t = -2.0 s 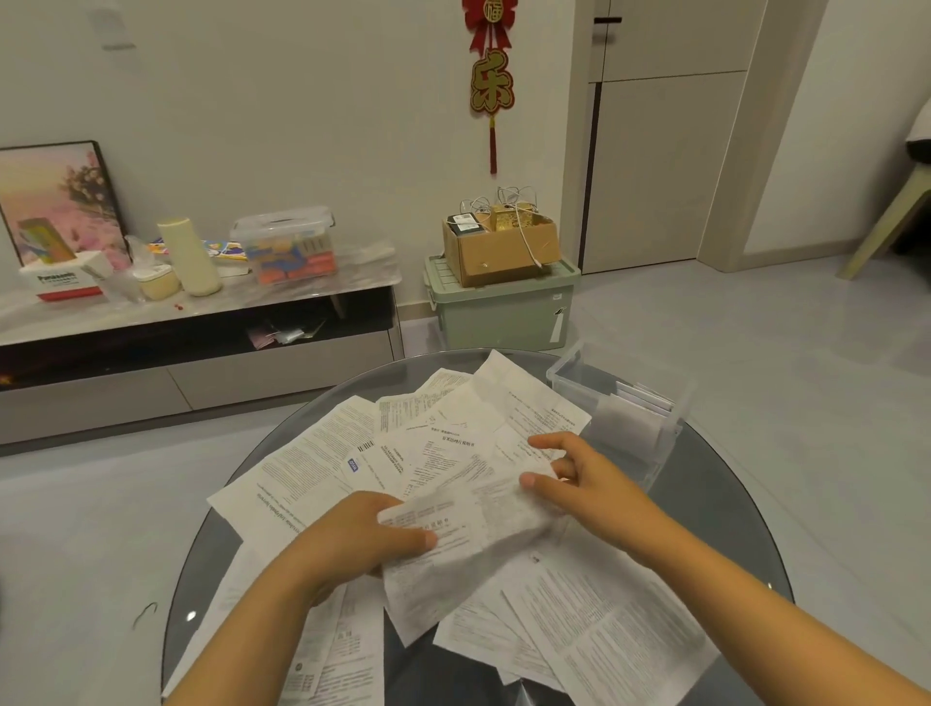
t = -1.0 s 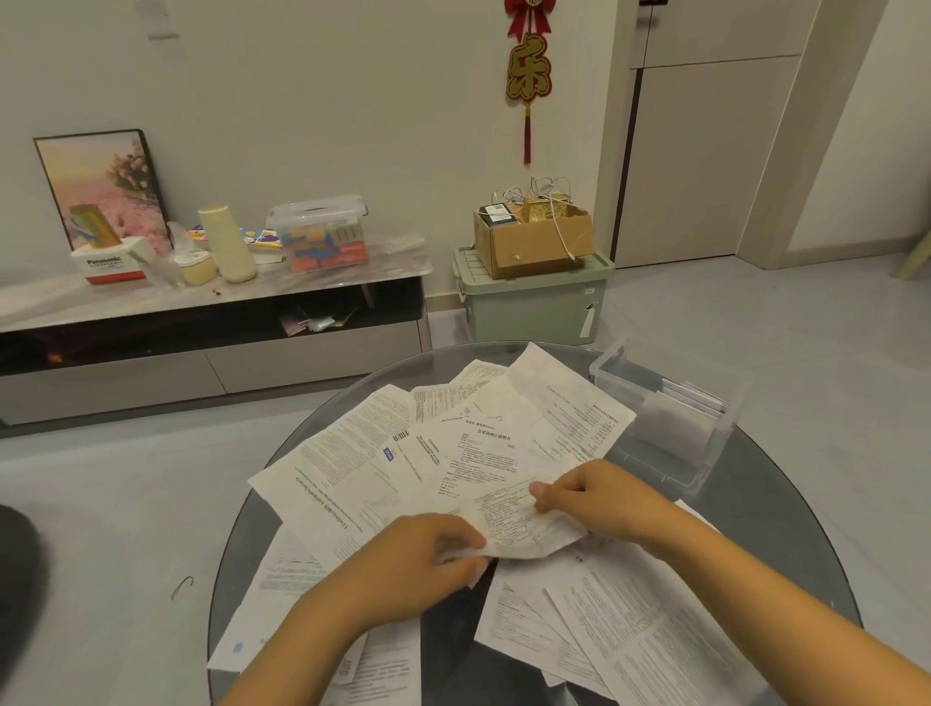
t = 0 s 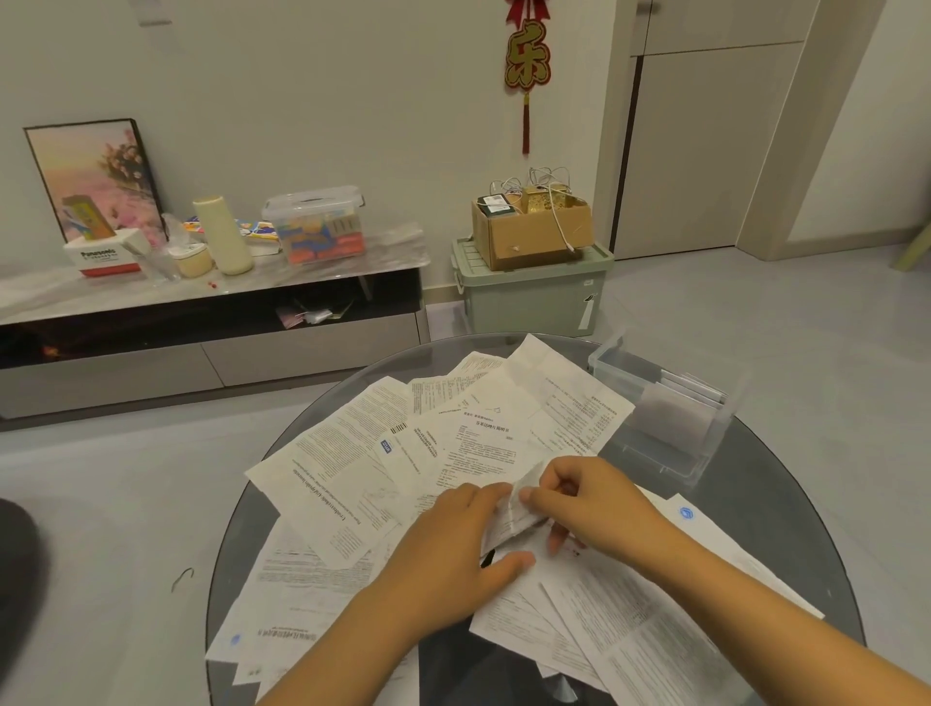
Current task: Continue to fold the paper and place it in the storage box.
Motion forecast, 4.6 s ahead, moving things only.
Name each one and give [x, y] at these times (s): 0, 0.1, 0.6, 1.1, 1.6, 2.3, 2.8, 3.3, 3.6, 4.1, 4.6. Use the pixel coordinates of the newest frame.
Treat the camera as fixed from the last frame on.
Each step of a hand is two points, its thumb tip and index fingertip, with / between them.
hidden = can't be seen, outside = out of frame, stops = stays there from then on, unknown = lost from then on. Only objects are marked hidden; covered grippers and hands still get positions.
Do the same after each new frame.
white printed leaflet: [512, 512] [518, 518] [466, 523] [465, 555] [460, 562] [459, 540] [453, 553] [481, 491] [544, 440] [631, 366] [712, 339]
left hand: [536, 544]/[522, 472] [537, 527]/[532, 481] [450, 515]/[450, 478] [460, 546]/[464, 522] [473, 561]/[466, 544] [449, 534]/[444, 514] [463, 560]/[460, 521] [474, 480]/[476, 481] [530, 441]/[533, 437] [616, 353]/[619, 347] [693, 364]/[698, 367]
right hand: [515, 485]/[536, 505] [513, 479]/[524, 500] [492, 523]/[466, 508] [484, 561]/[459, 541] [479, 546]/[471, 550] [469, 523]/[454, 495] [461, 551]/[452, 529] [492, 470]/[488, 473] [557, 420]/[547, 425] [646, 354]/[633, 354] [740, 337]/[734, 334]

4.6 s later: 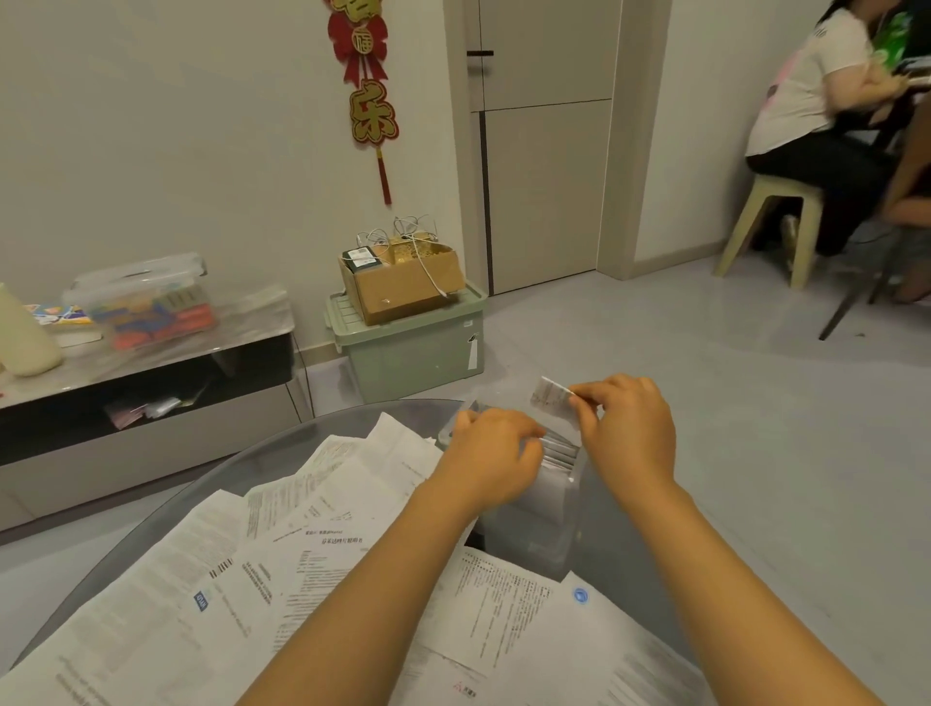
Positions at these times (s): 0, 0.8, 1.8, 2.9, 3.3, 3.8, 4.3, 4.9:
white printed leaflet: [554, 396] [555, 433] [534, 450] hidden hidden hidden hidden hidden
large leaflet with round blue logo: [596, 662] [596, 662] [596, 662] [452, 680] [361, 699] [374, 661] outside [372, 682]
left hand: [536, 429]/[547, 426] [546, 440]/[548, 411] [502, 461]/[516, 426] [366, 671]/[362, 630] [280, 694]/outside outside/[371, 687] outside/[386, 644] [352, 674]/[344, 611]
right hand: [577, 391]/[573, 387] [571, 411]/[568, 416] [555, 436]/[548, 419] outside/[409, 643] outside/[378, 694] [391, 674]/[380, 605] [425, 687]/[405, 687] [383, 598]/[398, 626]

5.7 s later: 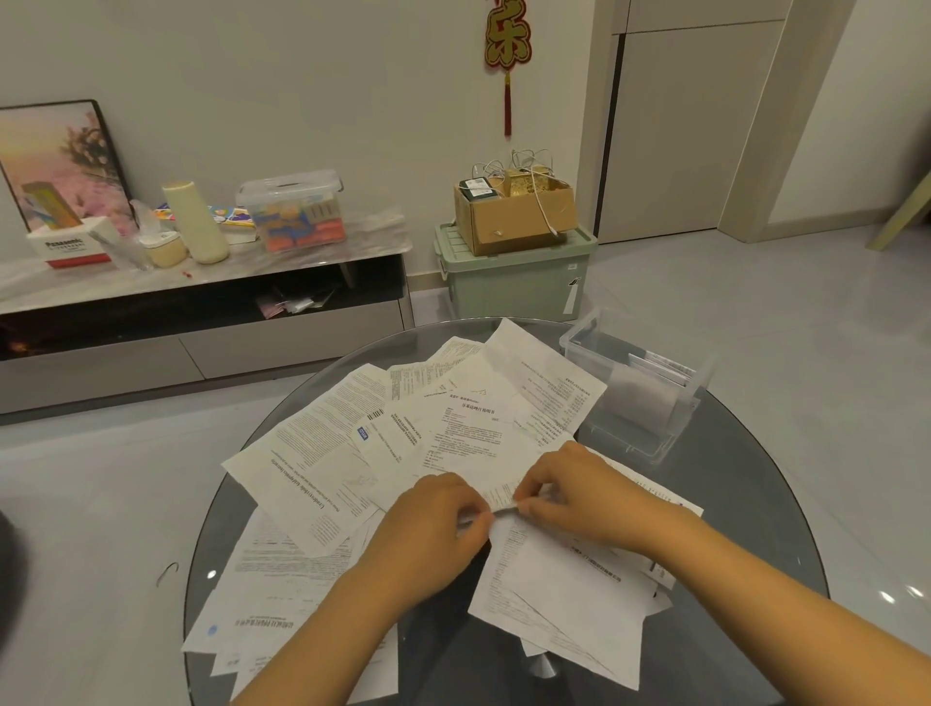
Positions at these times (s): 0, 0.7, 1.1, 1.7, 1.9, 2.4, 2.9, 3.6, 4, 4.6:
large leaflet with round blue logo: [503, 502] [489, 458] [507, 450] [500, 433] [516, 429] [568, 385] [651, 349] [676, 328] [674, 360] [679, 356]
left hand: [495, 503]/[493, 506] [448, 432]/[465, 431] [500, 448]/[522, 436] [482, 425]/[491, 412] [497, 419]/[503, 408] [550, 373]/[559, 377] [641, 318]/[653, 306] [677, 359]/[669, 365] [671, 351]/[675, 334] [664, 346]/[672, 329]
right hand: [513, 499]/[508, 493] [507, 429]/[511, 428] [502, 431]/[510, 429] [512, 428]/[510, 412] [522, 423]/[518, 424] [576, 380]/[579, 386] [658, 333]/[652, 330] [704, 336]/[700, 338] [704, 340]/[699, 344] [700, 338]/[690, 343]

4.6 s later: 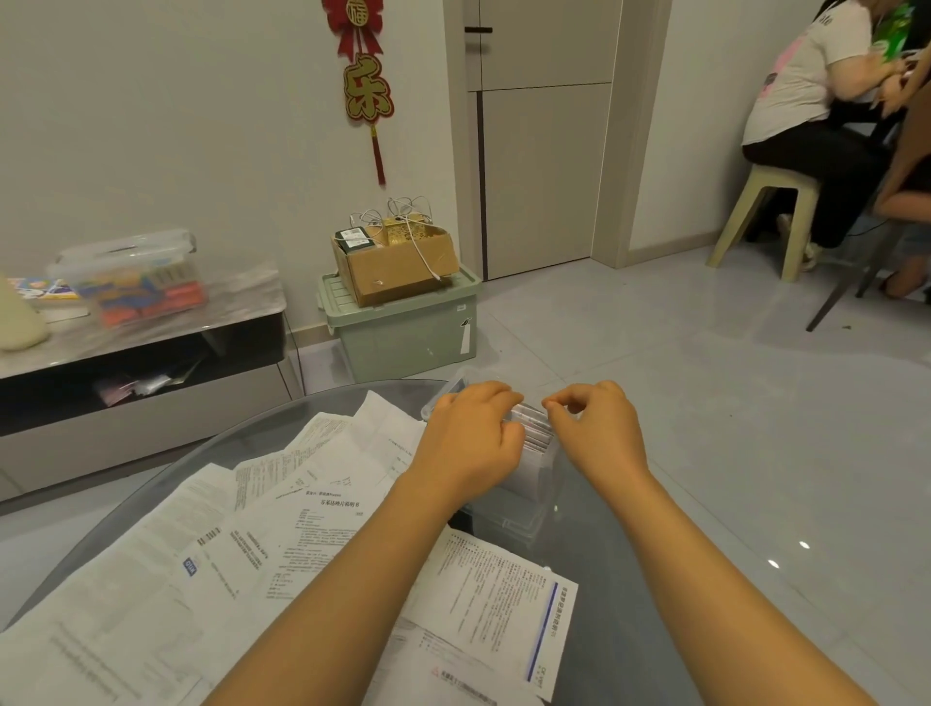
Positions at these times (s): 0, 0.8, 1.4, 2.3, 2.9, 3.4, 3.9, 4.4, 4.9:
leaflet with blue stripe: [490, 604] [479, 600] [427, 650] [428, 641] [436, 655] [429, 627] [428, 623] [412, 527] [512, 380]
left hand: [513, 417]/[526, 389] [436, 669]/[443, 608] [403, 673]/[399, 594] [411, 647]/[387, 607] [443, 697]/[417, 640] [407, 641]/[404, 631] [401, 645]/[384, 634] [377, 508]/[389, 530] [476, 402]/[489, 408]
right hand: [554, 395]/[547, 399] [493, 629]/[478, 599] outside/[406, 620] [439, 625]/[405, 561] [466, 680]/[442, 662] [423, 598]/[405, 588] [430, 637]/[415, 565] [419, 508]/[420, 521] [545, 383]/[542, 389]

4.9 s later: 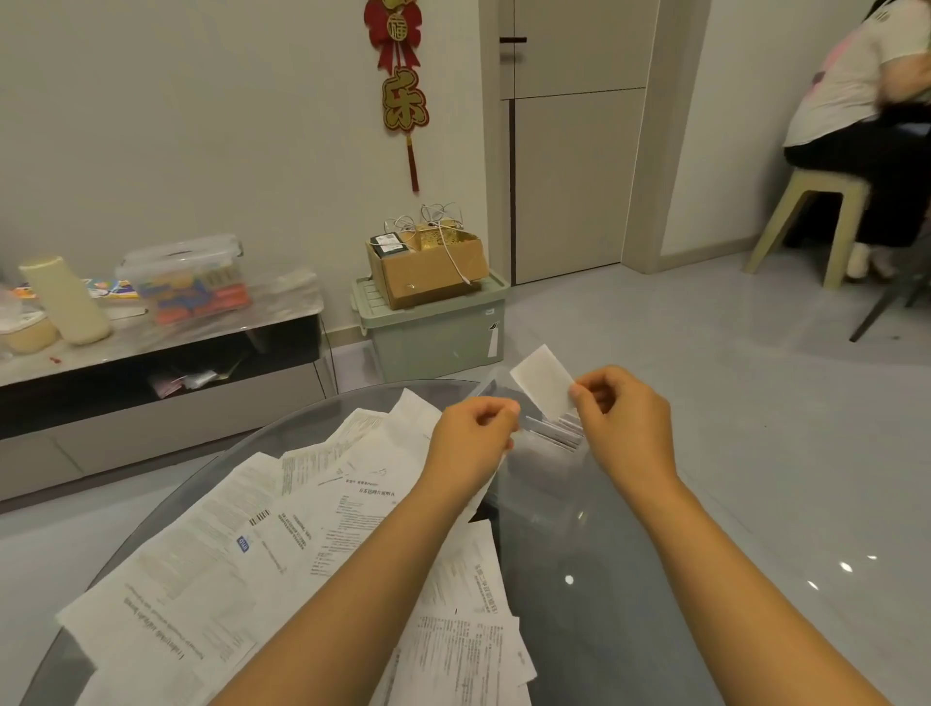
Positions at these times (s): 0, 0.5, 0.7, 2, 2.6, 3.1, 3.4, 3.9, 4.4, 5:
leaflet with blue stripe: [544, 381] [561, 387] [562, 404] hidden hidden hidden hidden hidden hidden hidden
white leaflet with small red logo: [458, 662] [458, 662] [458, 662] [466, 679] [450, 661] [443, 647] [468, 635] [471, 667] [487, 700] [473, 642]
left hand: [512, 400]/[523, 406] [559, 418]/[567, 404] [558, 420]/[558, 415] [476, 659]/[479, 612] [422, 702]/[448, 637] [438, 628]/[450, 629] [448, 636]/[446, 630] [445, 677]/[439, 576] outside/[470, 636] [451, 663]/[442, 676]
right hand: [578, 384]/[575, 390] [588, 390]/[586, 389] [592, 397]/[586, 397] [483, 588]/[472, 570] outside/[430, 643] [450, 683]/[459, 641] [478, 620]/[492, 614] [488, 664]/[465, 602] [498, 676]/[489, 635] [463, 587]/[476, 637]

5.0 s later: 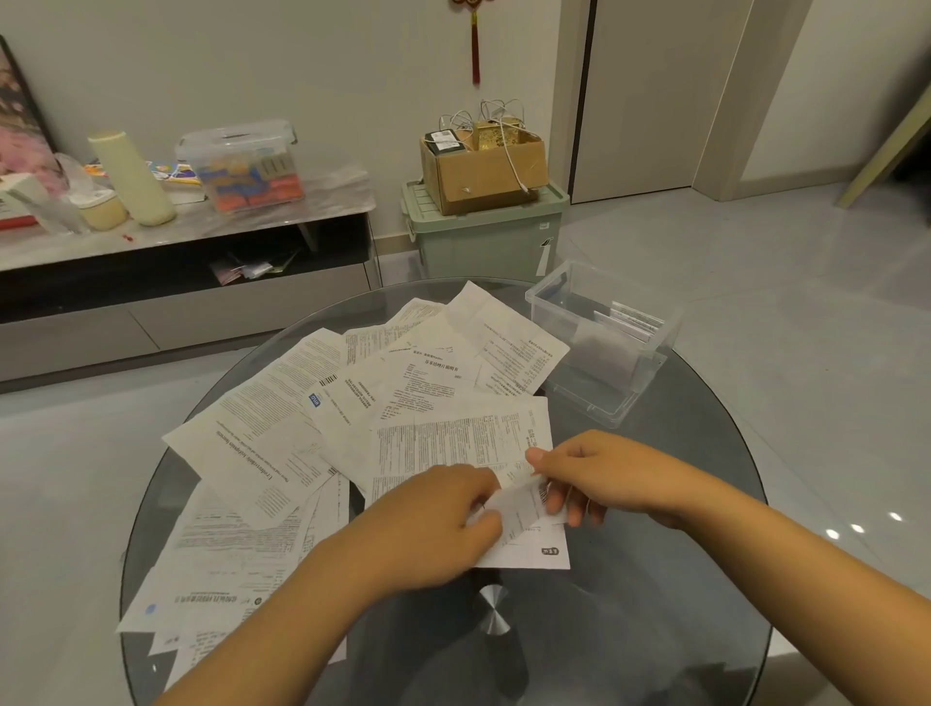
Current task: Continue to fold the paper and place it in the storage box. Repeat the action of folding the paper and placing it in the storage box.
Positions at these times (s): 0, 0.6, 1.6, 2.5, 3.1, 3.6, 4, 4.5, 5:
white leaflet with small red logo: [521, 505] [495, 517] [505, 506] [498, 483] [553, 354] [643, 279] [644, 298] [643, 325] [625, 311]
left hand: [510, 508]/[501, 516] [499, 521]/[496, 472] [518, 499]/[510, 484] [510, 478]/[511, 469] [540, 338]/[545, 342] [610, 301]/[617, 300] [636, 310]/[631, 314] [634, 313]/[641, 303] [608, 304]/[622, 289]
right hand: [523, 451]/[529, 495] [508, 532]/[494, 501] [519, 482]/[527, 497] [510, 459]/[508, 463] [566, 341]/[561, 342] [667, 280]/[659, 281] [670, 290]/[661, 286] [667, 300]/[661, 304] [645, 300]/[633, 293]

